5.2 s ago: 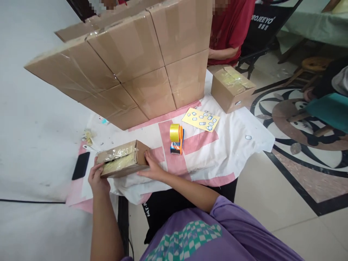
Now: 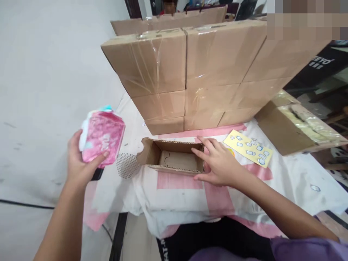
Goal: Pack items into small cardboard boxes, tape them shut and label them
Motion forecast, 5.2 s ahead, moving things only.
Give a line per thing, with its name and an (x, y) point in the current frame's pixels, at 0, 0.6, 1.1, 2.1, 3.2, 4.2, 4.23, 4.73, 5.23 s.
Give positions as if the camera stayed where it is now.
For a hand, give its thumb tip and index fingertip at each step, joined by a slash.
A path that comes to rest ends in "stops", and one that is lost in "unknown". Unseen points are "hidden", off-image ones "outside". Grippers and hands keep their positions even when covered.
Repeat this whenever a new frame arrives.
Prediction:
small brown cardboard box: (175, 157) (175, 155) (177, 162) (176, 166) stops
pink and white soft packet: hidden (177, 184) (188, 168) hidden hidden hidden hidden hidden hidden
orange and blue tape dispenser with yellow roll: (231, 153) (231, 153) (231, 153) (223, 171) (229, 179) (258, 161) (249, 159) (225, 169) (223, 168)
strip of clear tape: hidden hidden hidden hidden (230, 227) (207, 214) (203, 206) (180, 189) (177, 161)
right hand: (192, 180)/(191, 151) (197, 166)/(192, 144) (200, 167)/(204, 140) (227, 172)/(221, 165) (260, 171)/(247, 180) (300, 169)/(271, 167) (292, 165)/(266, 164) (227, 178)/(232, 168) (191, 156)/(193, 160)

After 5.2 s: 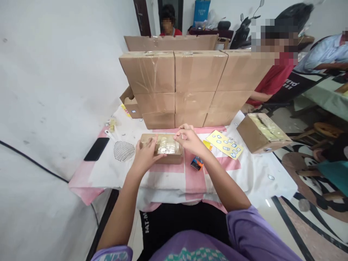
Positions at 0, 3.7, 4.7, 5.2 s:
small brown cardboard box: (162, 148) (256, 128) stops
small cardboard box with notched flaps: (131, 104) (127, 100) (153, 147) hidden
yellow product carton: (126, 111) (126, 111) (126, 111) (113, 120)
left hand: (164, 150)/(157, 135) (130, 85)/(122, 88) (128, 161)/(139, 155) unknown
right hand: (173, 138)/(175, 142) (247, 175)/(249, 172) (166, 162)/(179, 136) unknown

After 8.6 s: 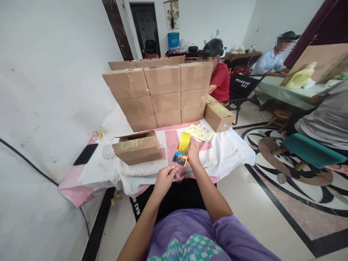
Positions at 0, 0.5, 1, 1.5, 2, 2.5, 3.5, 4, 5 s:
small cardboard box with notched flaps: (137, 148) (137, 148) (137, 148) (137, 148) (139, 147) (137, 146) (141, 145) (139, 147) (239, 137)
small blue-edged oval label sticker: (235, 150) (235, 150) (235, 150) (235, 150) (235, 150) (235, 150) (235, 149) (157, 146) hidden
strip of clear tape: (179, 170) (179, 175) (142, 149) (153, 149) (144, 136) (137, 139) (139, 139) (139, 139) hidden
left hand: (178, 168)/(178, 177) (176, 174)/(175, 181) (141, 144)/(144, 146) (151, 152)/(155, 153) (137, 141)/(137, 135) (143, 152)/(144, 143) (143, 156)/(146, 143) (141, 153)/(143, 144) (162, 144)/(168, 134)
right hand: (193, 135)/(186, 140) (192, 138)/(188, 144) (178, 133)/(179, 136) (151, 148)/(151, 150) (150, 132)/(153, 134) (144, 138)/(145, 131) (235, 150)/(234, 149) (155, 145)/(156, 145) (237, 148)/(263, 144)

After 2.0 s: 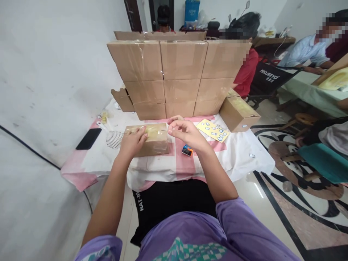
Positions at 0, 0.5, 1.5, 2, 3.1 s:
small cardboard box with notched flaps: (147, 139) (145, 139) (149, 138) (146, 139) (261, 141)
small blue-edged oval label sticker: (252, 155) (252, 155) (255, 154) (166, 140) hidden
strip of clear tape: (155, 130) (146, 131) (148, 132) (148, 132) hidden
left hand: (145, 133)/(146, 126) (151, 147)/(153, 136) (151, 151)/(156, 137) (149, 147)/(152, 137) (174, 141)/(184, 131)
right hand: (166, 129)/(168, 131) (152, 130)/(154, 122) (254, 155)/(253, 155) (164, 139)/(165, 139) (259, 154)/(291, 155)

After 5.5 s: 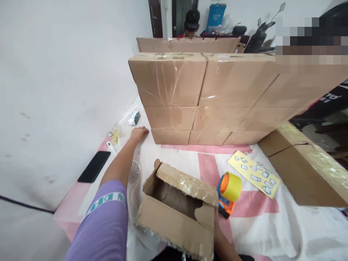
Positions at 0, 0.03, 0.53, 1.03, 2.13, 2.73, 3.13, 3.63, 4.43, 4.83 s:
small cardboard box with old tape on flaps: hidden hidden hidden (187, 224) (176, 201) (182, 204) (181, 201) (180, 198) (176, 192) (176, 199)
small white and green carton: (134, 117) (134, 117) (134, 117) (134, 117) (134, 117) (134, 117) (133, 122) (145, 137) (189, 191) (191, 215)
tiny white label sticker: hidden hidden (133, 129) outside hidden hidden hidden hidden hidden hidden
left hand: (150, 133)/(148, 131) (151, 133)/(148, 131) (133, 131)/(136, 135) outside (154, 198)/(148, 199) (131, 161)/(131, 160) (137, 118)/(131, 120) unknown

